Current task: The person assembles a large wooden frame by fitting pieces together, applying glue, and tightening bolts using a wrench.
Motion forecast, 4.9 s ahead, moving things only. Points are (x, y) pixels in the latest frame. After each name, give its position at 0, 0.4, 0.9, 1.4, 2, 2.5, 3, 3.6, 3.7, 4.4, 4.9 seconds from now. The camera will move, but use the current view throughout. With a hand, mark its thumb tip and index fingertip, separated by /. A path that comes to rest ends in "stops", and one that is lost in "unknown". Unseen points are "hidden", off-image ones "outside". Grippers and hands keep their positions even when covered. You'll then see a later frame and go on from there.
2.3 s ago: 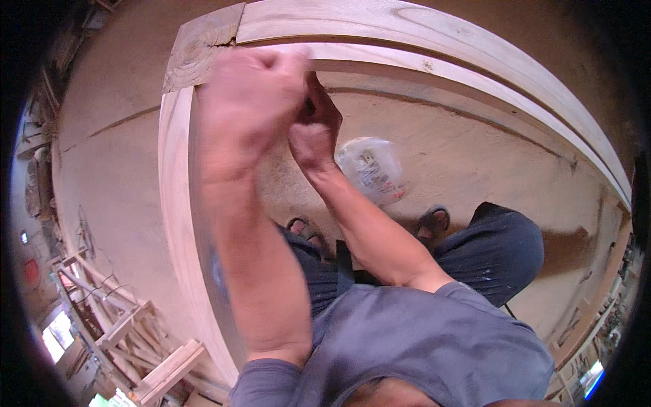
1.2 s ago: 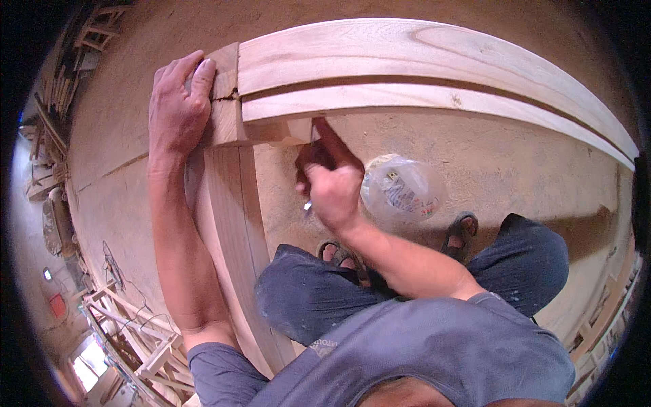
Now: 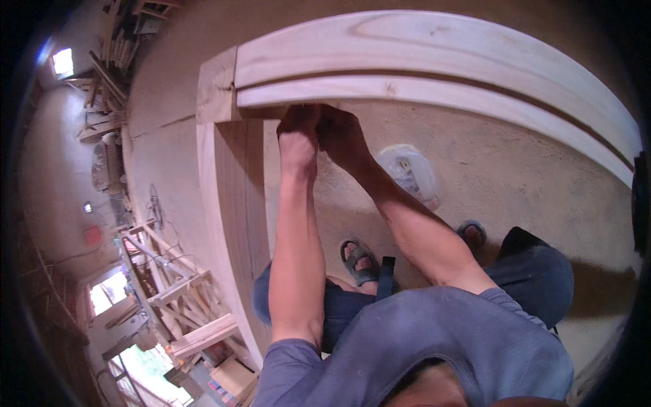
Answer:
silver ratchet wrench: (308, 128) (303, 122) (339, 131) (331, 135) (325, 133) (320, 125) (321, 107) (322, 80) (325, 76) (338, 126) (319, 156)
left hand: (314, 107)/(316, 100) (306, 135)/(308, 134) (344, 135)/(352, 139) (336, 136)/(348, 142) (329, 133)/(344, 141) (321, 131)/(343, 137) (313, 121)/(323, 120) (338, 90)/(334, 73) (330, 95)/(326, 81) (298, 118)/(313, 111) (290, 126)/(300, 115)
right hand: (314, 120)/(308, 121) (356, 120)/(347, 108) (311, 68)/(311, 74) (319, 81)/(310, 87) (309, 91)/(298, 92) (304, 90)/(291, 86) (341, 120)/(340, 110) (331, 107)/(322, 114) (338, 104)/(332, 110) (328, 110)/(315, 114) (295, 129)/(299, 136)

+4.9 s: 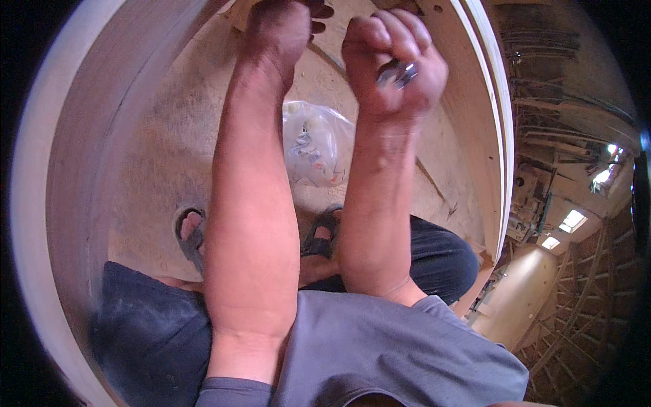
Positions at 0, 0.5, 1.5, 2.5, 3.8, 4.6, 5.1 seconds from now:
silver ratchet wrench: (399, 69) (393, 29) (354, 47) (398, 45) (380, 27) (358, 27) (351, 21)
left hand: outside (359, 26)/(365, 32) (359, 2)/(370, 16) outside/(333, 0) (277, 6)/(288, 10) (291, 5)/(309, 13) (269, 1)/(280, 6)
right hand: (412, 24)/(425, 39) (398, 31)/(383, 20) (427, 12)/outside (426, 9)/(415, 7) (369, 14)/(361, 18) (314, 35)/(299, 42) (298, 34)/(288, 32)

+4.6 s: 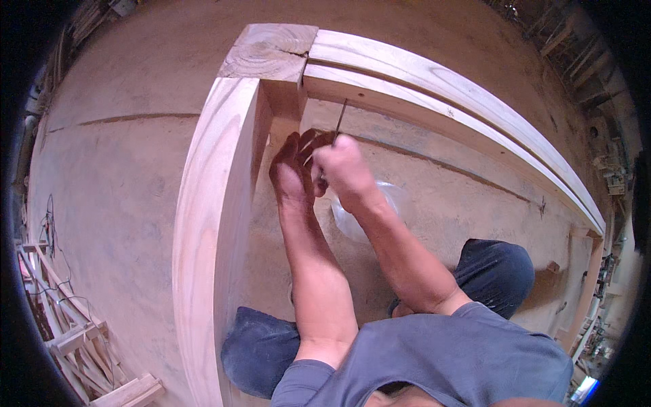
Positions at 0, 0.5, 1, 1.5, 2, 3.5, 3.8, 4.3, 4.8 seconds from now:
silver ratchet wrench: (338, 132) (330, 133) (341, 132) (344, 109) (343, 116) (322, 124) (324, 125) (313, 132) (316, 124)
left hand: (295, 137)/(311, 132) (282, 141)/(292, 135) (291, 132)/(304, 127) (354, 114)/(356, 129) (344, 124)/(348, 134) (325, 141)/(325, 138) (329, 137)/(329, 138) (314, 152)/(316, 147) (315, 135)/(313, 136)
right hand: (316, 155)/(310, 165) (306, 161)/(300, 163) (321, 154)/(312, 149) (319, 143)/(315, 158) (311, 157)/(305, 153) (352, 142)/(360, 98) (347, 138)/(350, 94) (339, 140)/(341, 98) (337, 128)/(326, 116)

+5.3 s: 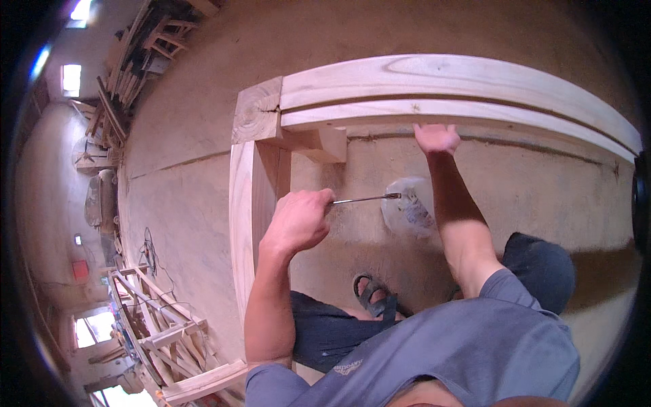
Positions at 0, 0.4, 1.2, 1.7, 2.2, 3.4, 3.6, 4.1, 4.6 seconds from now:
silver ratchet wrench: (351, 200) (219, 152) (210, 158) (211, 164) (323, 162) (215, 164) (208, 165) (210, 166) (223, 177)
clear plastic bag of hardware: (409, 208) (409, 208) (409, 208) (409, 208) (409, 208) (420, 205) (421, 201) (416, 213) (411, 216)
left hand: (319, 207)/(320, 206) (223, 174)/(228, 173) (218, 179)/(219, 182) (213, 189)/(214, 190) (278, 184)/(284, 175) (220, 185)/(226, 182) (218, 186)/(224, 183) (219, 195)/(226, 194) (226, 203)/(230, 202)
right hand: (452, 121)/(431, 111) (449, 109)/(427, 97) (441, 81)/(417, 70) (430, 84)/(405, 75) (402, 144)/(392, 147) (413, 201)/(409, 201) (418, 196)/(414, 194) (414, 206)/(415, 204) (408, 212)/(406, 208)

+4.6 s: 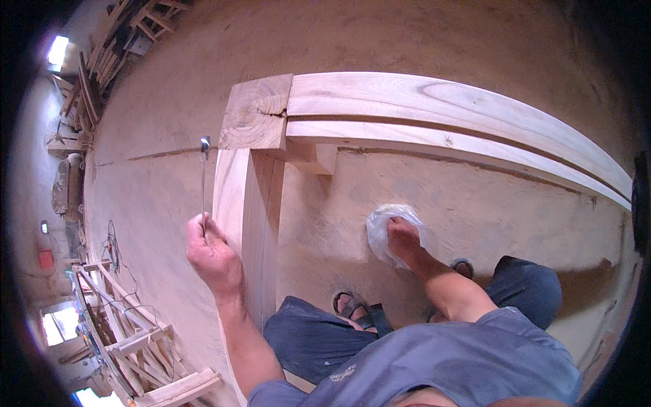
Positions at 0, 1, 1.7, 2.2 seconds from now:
silver ratchet wrench: (203, 188) (203, 213) (214, 227) (187, 127)
clear plastic bag of hardware: (395, 235) (399, 263) (427, 245) (474, 269)
left hand: (206, 221)/(211, 219) (214, 220)/(219, 224) (217, 236)/(216, 235) (206, 138)/(214, 148)
right hand: (391, 231)/(389, 227) (393, 248)/(397, 238) (433, 258)/(430, 251) (470, 303)/(465, 297)

